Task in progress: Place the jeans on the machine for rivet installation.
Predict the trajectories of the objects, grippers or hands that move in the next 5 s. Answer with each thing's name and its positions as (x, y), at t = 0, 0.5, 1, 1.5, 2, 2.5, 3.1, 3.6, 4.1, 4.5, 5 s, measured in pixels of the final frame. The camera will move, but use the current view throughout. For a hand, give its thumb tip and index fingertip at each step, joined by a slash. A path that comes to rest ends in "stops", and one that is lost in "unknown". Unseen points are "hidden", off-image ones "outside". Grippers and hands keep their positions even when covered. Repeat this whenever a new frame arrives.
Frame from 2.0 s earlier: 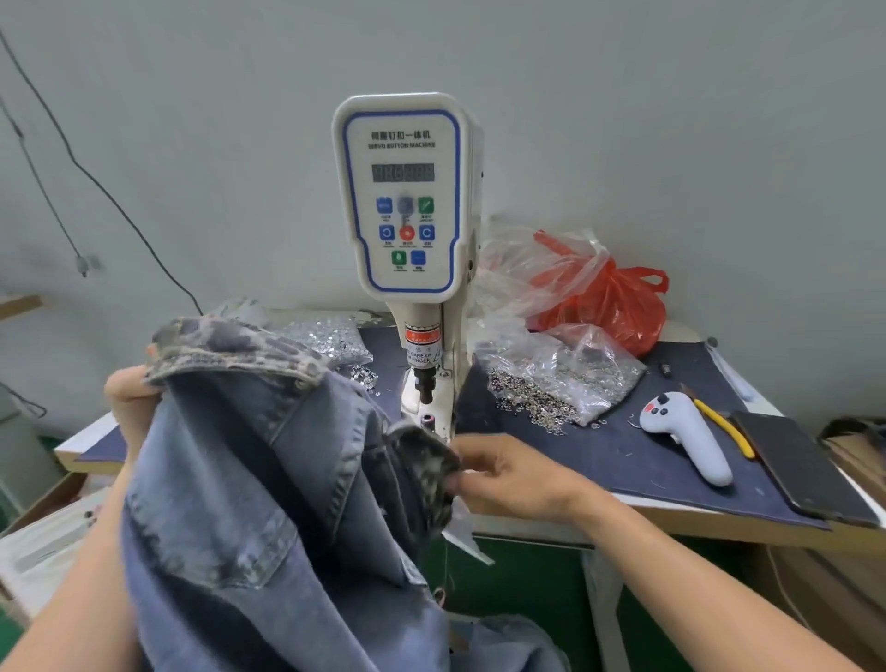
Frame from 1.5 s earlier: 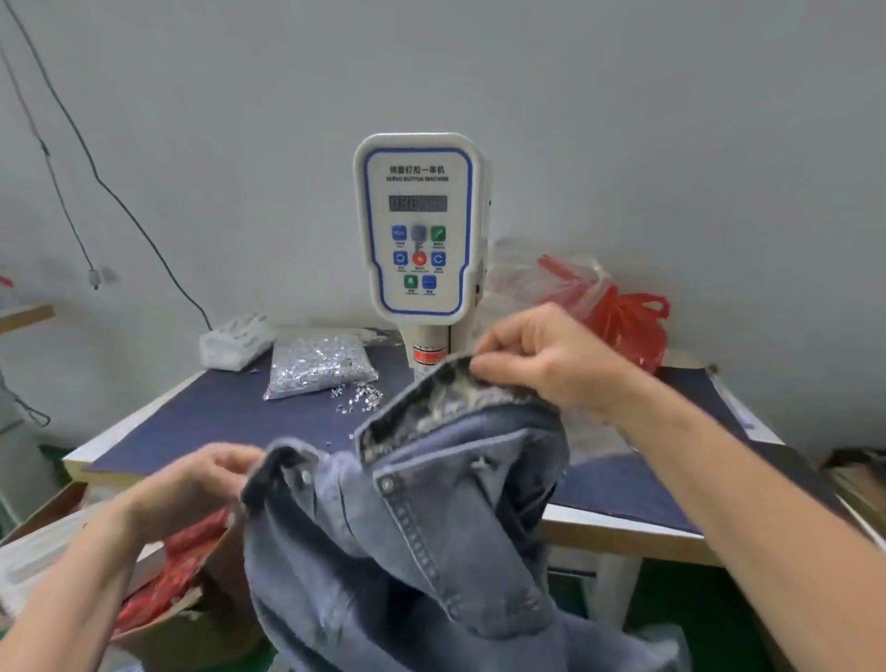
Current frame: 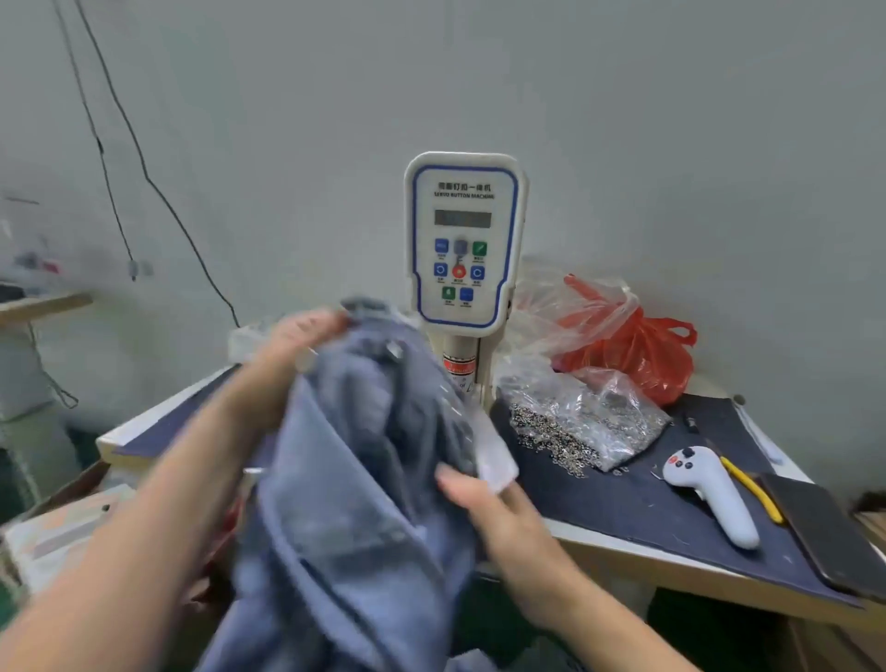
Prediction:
blue denim jeans: hidden (457, 563) (462, 610) (483, 578) (483, 537) (492, 539) (492, 549) (485, 556) (485, 561) (485, 557) (490, 563)
small metal rivet: hidden hidden hidden hidden hidden hidden (542, 417) (463, 444) (455, 436) hidden hidden

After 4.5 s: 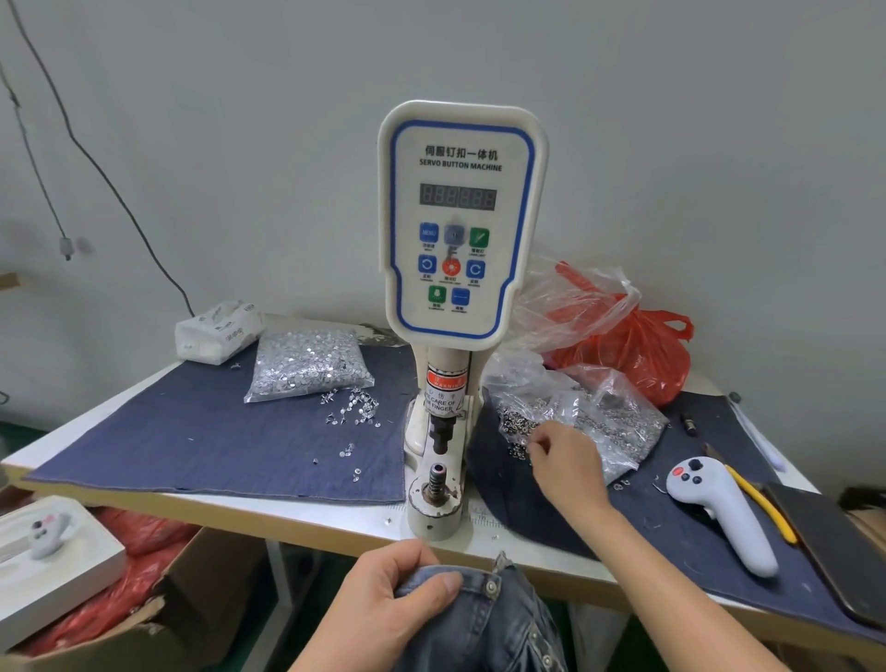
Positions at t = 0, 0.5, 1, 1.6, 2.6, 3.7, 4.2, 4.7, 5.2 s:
blue denim jeans: (482, 623) (486, 625) (494, 632) (491, 637) (493, 640) (488, 647) (461, 669) (470, 626) (466, 615)
small metal rivet: hidden (559, 467) (451, 447) (439, 460) (436, 459) (437, 453) hidden hidden hidden
left hand: (467, 574)/(439, 594) (469, 573)/(447, 594) (479, 578)/(454, 598) (473, 587)/(451, 605) (477, 592)/(451, 609) (470, 589)/(449, 613) (458, 556)/(457, 591) (371, 449)/(382, 464) (365, 471)/(355, 484)
right hand: (536, 440)/(530, 448) (569, 460)/(561, 470) (451, 454)/(461, 448) (446, 463)/(448, 458) (438, 467)/(445, 460) (445, 459)/(444, 447) (468, 472)/(462, 483) (477, 521)/(498, 552) (476, 523)/(491, 554)

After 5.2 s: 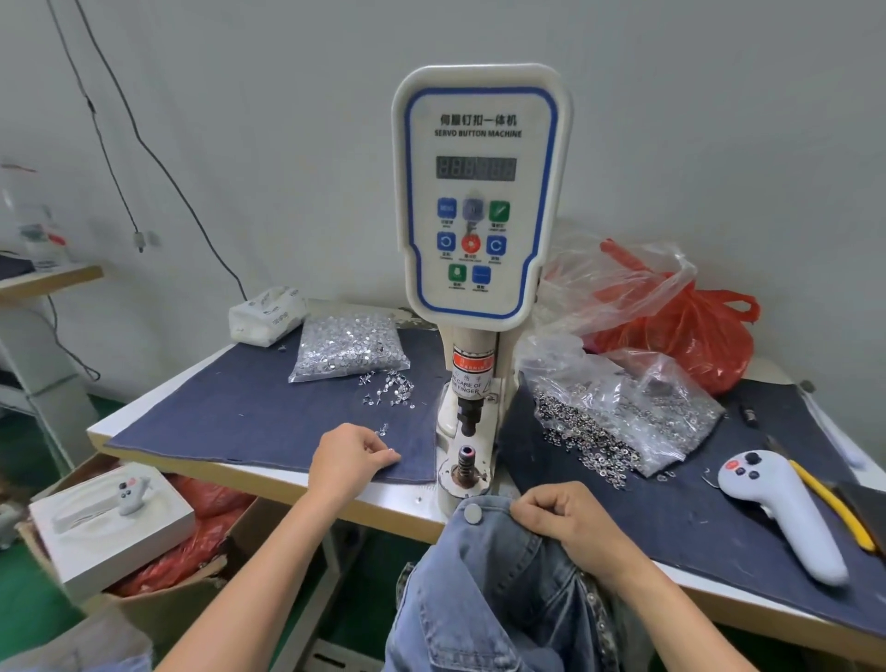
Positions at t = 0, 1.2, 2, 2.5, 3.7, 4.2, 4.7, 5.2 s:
blue denim jeans: (491, 596) (496, 594) (496, 594) (497, 595) (475, 569) (478, 549) (474, 558) (475, 556)
left hand: (398, 451)/(388, 462) (475, 441)/(464, 451) (476, 440)/(467, 444) (470, 441)/(463, 443) (454, 445)/(438, 473) (441, 447)/(421, 471) (438, 448)/(423, 477) (439, 450)/(424, 479)
right hand: (505, 507)/(518, 538) (505, 507)/(516, 536) (506, 508)/(514, 535) (505, 508)/(517, 537) (486, 473)/(503, 502) (486, 455)/(481, 465) (490, 446)/(494, 472) (489, 453)/(487, 468)

